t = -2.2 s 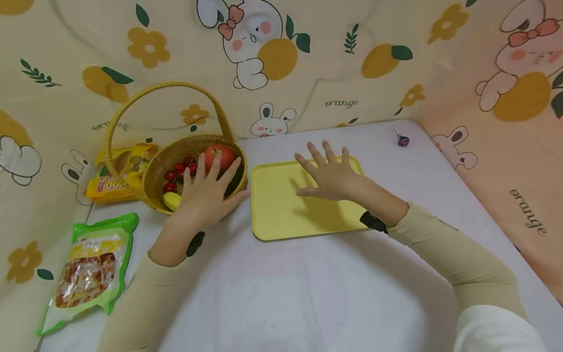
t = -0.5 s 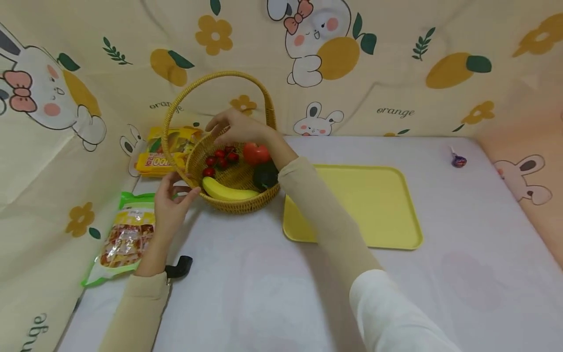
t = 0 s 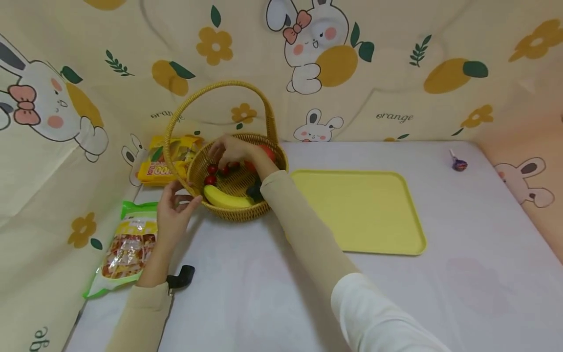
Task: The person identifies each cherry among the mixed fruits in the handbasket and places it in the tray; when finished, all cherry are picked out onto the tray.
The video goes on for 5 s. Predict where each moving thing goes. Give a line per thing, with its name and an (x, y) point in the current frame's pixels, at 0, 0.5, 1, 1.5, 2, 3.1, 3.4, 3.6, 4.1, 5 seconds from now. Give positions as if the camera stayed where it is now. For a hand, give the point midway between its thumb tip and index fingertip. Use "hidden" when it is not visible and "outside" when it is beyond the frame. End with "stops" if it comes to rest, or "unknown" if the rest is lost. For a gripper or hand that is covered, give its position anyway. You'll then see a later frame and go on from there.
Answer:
red cherry: (223, 170) (230, 161) (238, 151) (247, 140) (302, 168) (300, 175) stops
red cherry: (221, 163) (221, 163) (221, 163) (221, 163) (221, 163) (221, 163) (221, 163) (221, 163) (219, 158) (214, 149)
right hand: (218, 162) (222, 171) (226, 182) (249, 143) (301, 174) (257, 149) (209, 153) (211, 156) (220, 163) (219, 155)

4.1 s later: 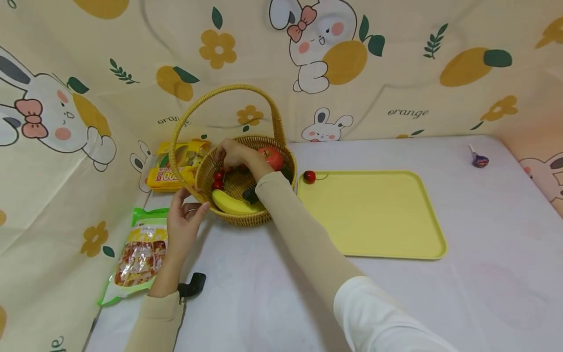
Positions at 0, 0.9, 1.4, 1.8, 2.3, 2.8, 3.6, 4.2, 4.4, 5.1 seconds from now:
red cherry: (224, 162) (220, 153) (325, 149) (347, 167) (344, 174) stops
right hand: (227, 166) (225, 159) (325, 152) (349, 169) (345, 177) (344, 180) (231, 164) (218, 167) (219, 171) (231, 181)

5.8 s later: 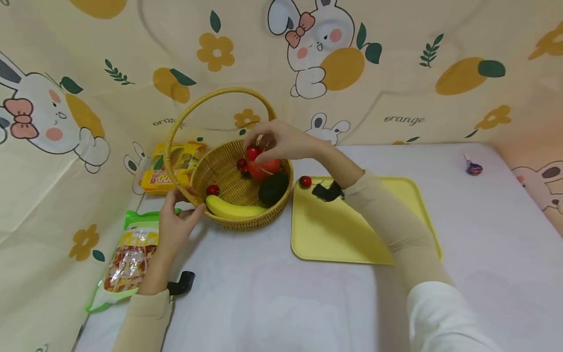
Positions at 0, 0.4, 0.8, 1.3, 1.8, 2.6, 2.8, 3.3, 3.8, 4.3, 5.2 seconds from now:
red cherry: (252, 154) (326, 155) (364, 180) (362, 185) stops
red cherry: (213, 190) (213, 190) (213, 190) (213, 190) (213, 190) (213, 190) (213, 190) (212, 192) (215, 190) (261, 154) (393, 186)
right hand: (256, 155) (327, 158) (365, 183) (364, 188) (269, 159) (210, 181) (213, 185) (216, 193) (217, 191) (263, 159) (393, 188)

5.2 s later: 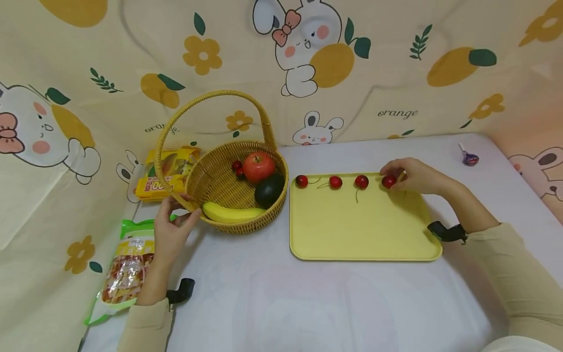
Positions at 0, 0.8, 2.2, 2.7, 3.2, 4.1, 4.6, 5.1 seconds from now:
red cherry: (237, 166) (237, 166) hidden hidden hidden (203, 155) (294, 177) (308, 200)
right hand: (389, 183) (312, 152) (221, 179) (223, 180) (223, 182) (204, 161) (294, 177) (309, 204)

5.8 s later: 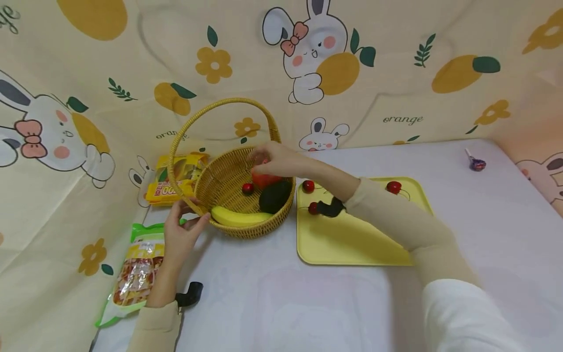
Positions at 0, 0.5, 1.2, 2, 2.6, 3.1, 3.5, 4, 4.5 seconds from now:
red cherry: (247, 189) (247, 189) (247, 189) (240, 189) (234, 189) (226, 180) (293, 176) (345, 207) (342, 209)
right hand: (257, 168) (221, 170) (227, 185) (242, 189) (239, 197) (227, 185) (293, 182) (347, 211) (345, 214)

